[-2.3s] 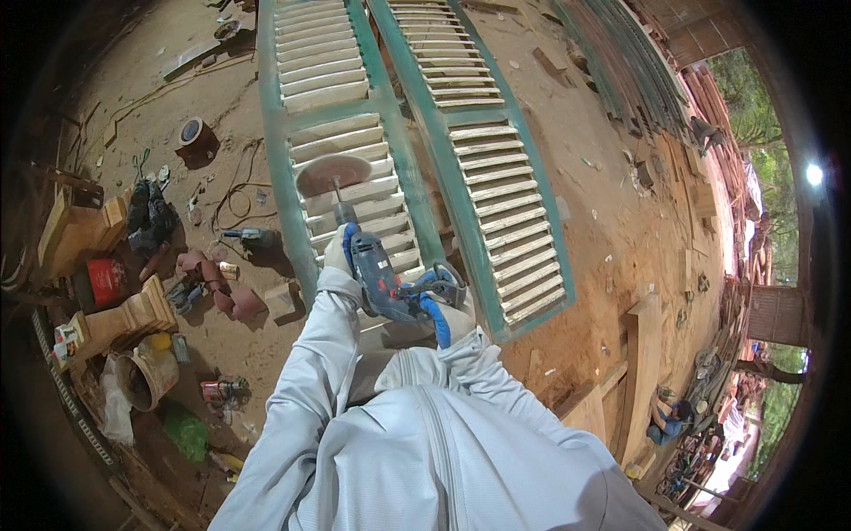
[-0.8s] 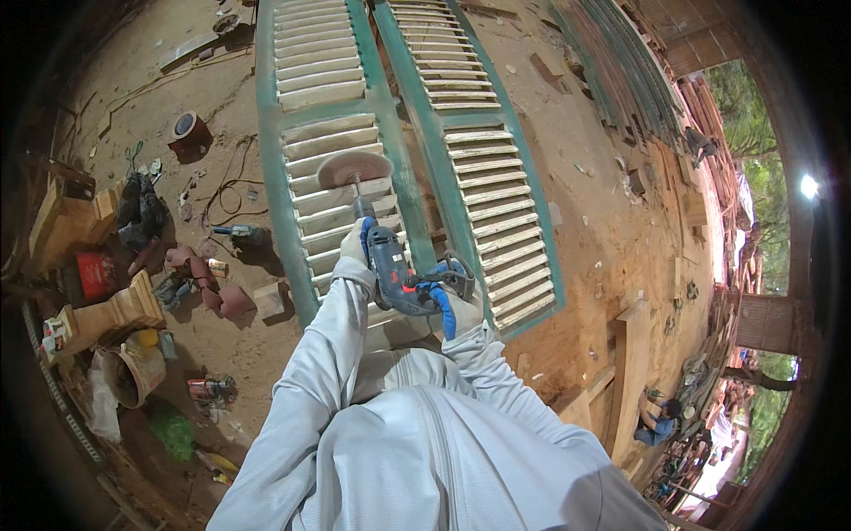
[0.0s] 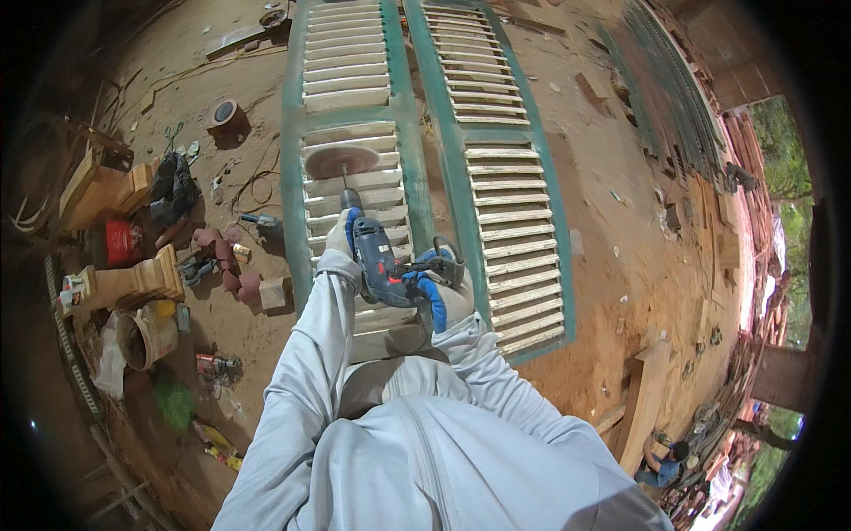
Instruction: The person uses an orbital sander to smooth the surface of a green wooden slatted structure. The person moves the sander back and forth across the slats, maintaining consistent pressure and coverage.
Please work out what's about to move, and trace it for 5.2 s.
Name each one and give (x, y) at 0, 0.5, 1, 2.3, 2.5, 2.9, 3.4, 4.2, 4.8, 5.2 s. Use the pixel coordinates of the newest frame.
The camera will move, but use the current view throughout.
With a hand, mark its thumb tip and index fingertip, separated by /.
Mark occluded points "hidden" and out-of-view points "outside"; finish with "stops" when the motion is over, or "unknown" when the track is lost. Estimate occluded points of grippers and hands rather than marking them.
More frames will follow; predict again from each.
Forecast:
blue power drill with sanding disc: (371, 247) (395, 234) (378, 233) (364, 241) (353, 236) (360, 241) (404, 226) (386, 242) (402, 230) (350, 246)
left hand: (350, 208)/(361, 220) (371, 197)/(382, 204) (359, 203)/(368, 207) (346, 208)/(359, 216) (336, 195)/(350, 205) (346, 207)/(360, 217) (395, 188)/(408, 200) (381, 206)/(387, 217) (392, 192)/(399, 204) (345, 212)/(351, 222)
right hand: (413, 278)/(428, 239) (449, 243)/(444, 240) (438, 233)/(433, 239) (396, 271)/(403, 238) (386, 274)/(391, 246) (368, 289)/(374, 261) (427, 273)/(437, 250) (425, 273)/(435, 243) (432, 272)/(444, 249) (380, 287)/(388, 262)

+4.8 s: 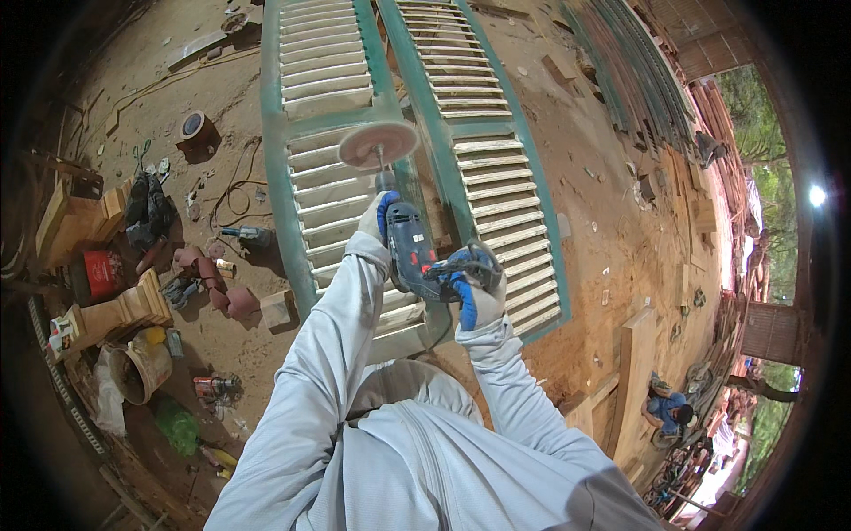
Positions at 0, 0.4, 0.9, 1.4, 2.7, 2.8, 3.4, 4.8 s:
blue power drill with sanding disc: (406, 234) (353, 255) (339, 252) (364, 234) (394, 227) (395, 226) (413, 217) (350, 232)
left hand: (386, 194)/(394, 206) (340, 219)/(347, 229) (336, 211)/(341, 222) (359, 194)/(362, 205) (371, 194)/(379, 204) (372, 194)/(381, 203) (392, 178)/(400, 187) (334, 192)/(341, 201)
right hand: (445, 275)/(455, 251) (394, 294)/(400, 269) (365, 303)/(369, 286) (386, 292)/(392, 272) (439, 240)/(453, 205) (442, 238)/(456, 203) (462, 255)/(474, 223) (397, 276)/(403, 257)

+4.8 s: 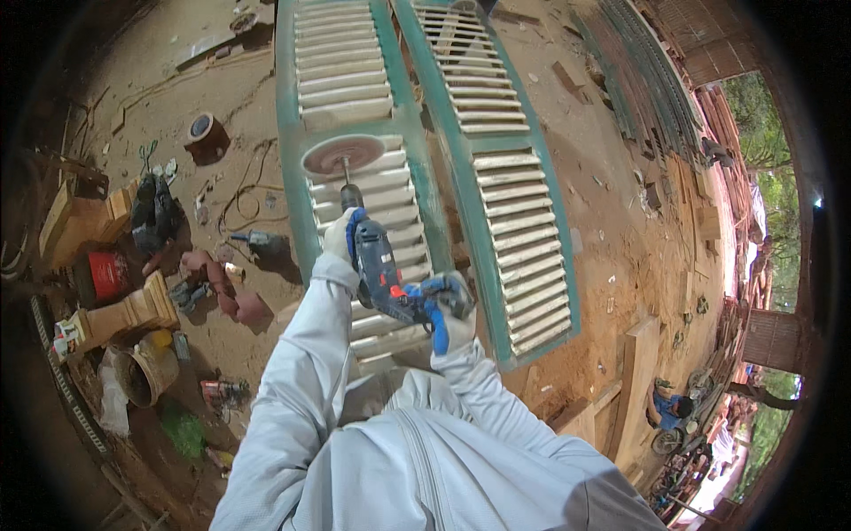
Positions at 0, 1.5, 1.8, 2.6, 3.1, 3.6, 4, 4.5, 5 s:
blue power drill with sanding disc: (372, 252) (378, 255) (352, 246) (370, 236) (338, 232) (388, 229) (413, 215) (437, 209) (366, 213)
left hand: (353, 209)/(360, 218) (356, 217)/(364, 224) (328, 206)/(337, 213) (350, 198)/(357, 207) (314, 193)/(323, 201) (367, 194)/(375, 203) (392, 179)/(401, 187) (420, 169)/(426, 176) (340, 178)/(349, 185)
right hand: (421, 299)/(427, 281) (432, 294)/(442, 259) (410, 284)/(417, 252) (415, 265)/(421, 244) (387, 266)/(398, 229) (438, 256)/(444, 227) (461, 242)/(469, 214) (485, 246)/(499, 218) (418, 240)/(428, 202)

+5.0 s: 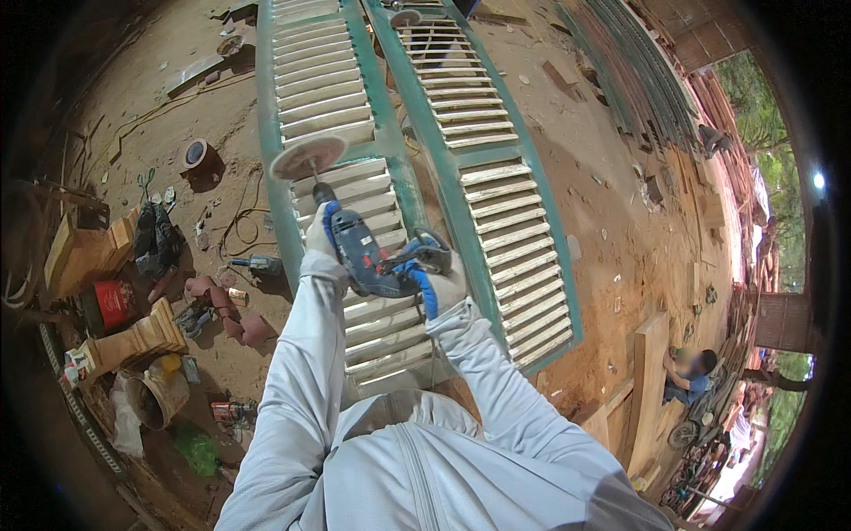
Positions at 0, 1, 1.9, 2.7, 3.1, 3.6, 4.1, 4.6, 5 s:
blue power drill with sanding disc: (352, 240) (377, 251) (385, 248) (333, 261) (347, 262) (349, 261) (338, 257) (362, 264) (390, 254)
left hand: (327, 203)/(336, 211) (357, 212)/(366, 222) (371, 209)/(380, 218) (328, 221)/(335, 229) (340, 227)/(350, 231) (334, 227)/(345, 230) (316, 224)/(327, 227) (342, 227)/(350, 232) (372, 213)/(378, 223)
right hand: (402, 267)/(411, 228) (427, 280)/(435, 250) (432, 281)/(441, 259) (347, 310)/(351, 294) (364, 323)/(370, 307) (381, 319)/(382, 299) (383, 304)/(385, 288) (406, 314)/(408, 291) (435, 300)/(438, 282)

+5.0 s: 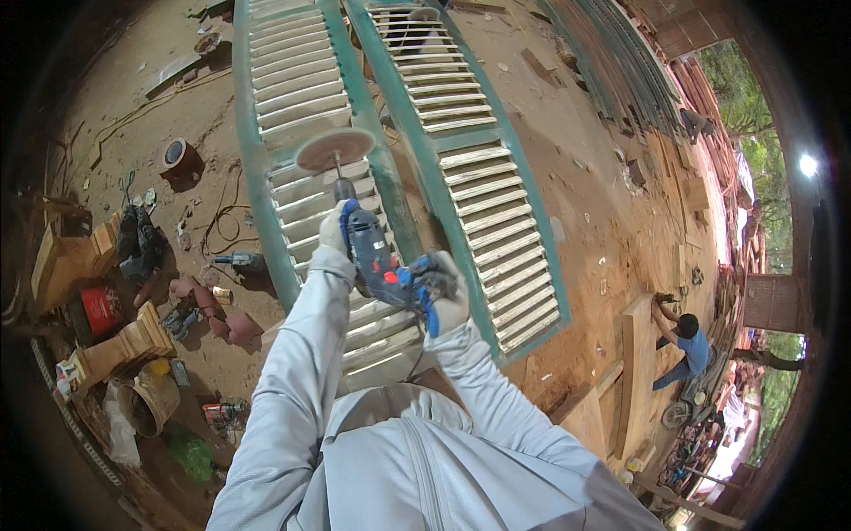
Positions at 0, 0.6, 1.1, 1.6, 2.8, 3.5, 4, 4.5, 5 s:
blue power drill with sanding disc: (367, 240) (423, 279) (426, 317) (448, 368) (516, 215) (497, 223) (517, 212) (521, 205) (521, 205)
left hand: (348, 201)/(354, 210) (398, 242)/(406, 246) (387, 286)/(397, 289) (420, 327)/(430, 333) (495, 182)/(504, 193) (468, 190)/(478, 198) (496, 178)/(502, 188) (505, 176)/(512, 183) (497, 172)/(506, 184)
right hand: (415, 283)/(417, 264) (479, 327)/(484, 304) (499, 349)/(489, 321) (512, 408)/(505, 395) (560, 228)/(561, 219) (554, 233)/(552, 227) (567, 223)/(567, 216) (567, 217)/(568, 210) (569, 217)/(569, 211)

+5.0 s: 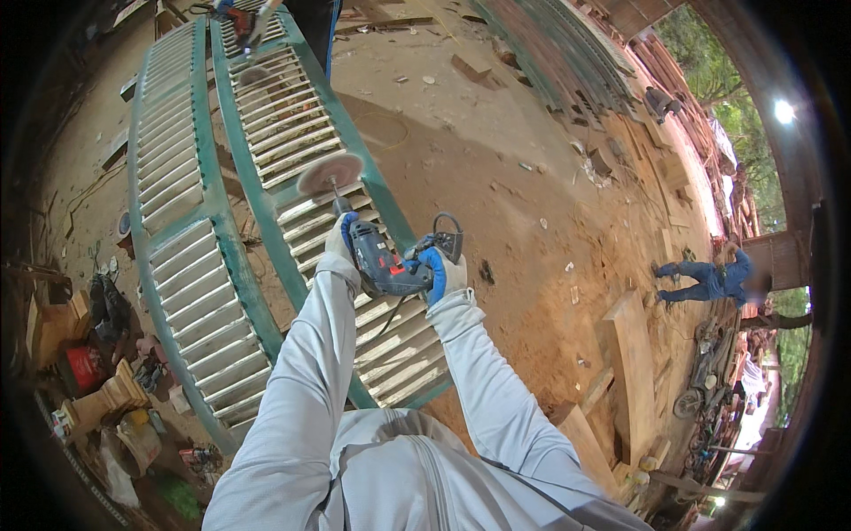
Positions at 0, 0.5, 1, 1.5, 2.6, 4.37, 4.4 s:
blue power drill with sanding disc: (368, 248) (334, 284) (369, 270) (358, 278) (376, 277) (351, 307) (351, 307)
left hand: (351, 213)/(363, 225) (309, 248)/(319, 254) (352, 232)/(358, 240) (338, 243)/(353, 253) (351, 240)/(361, 249) (329, 270)/(336, 274) (328, 269)/(334, 273)
right hand: (421, 254)/(423, 246) (396, 289)/(396, 278) (430, 285)/(432, 273) (411, 279)/(410, 273) (436, 275)/(437, 269) (415, 323)/(418, 307) (415, 323)/(418, 307)

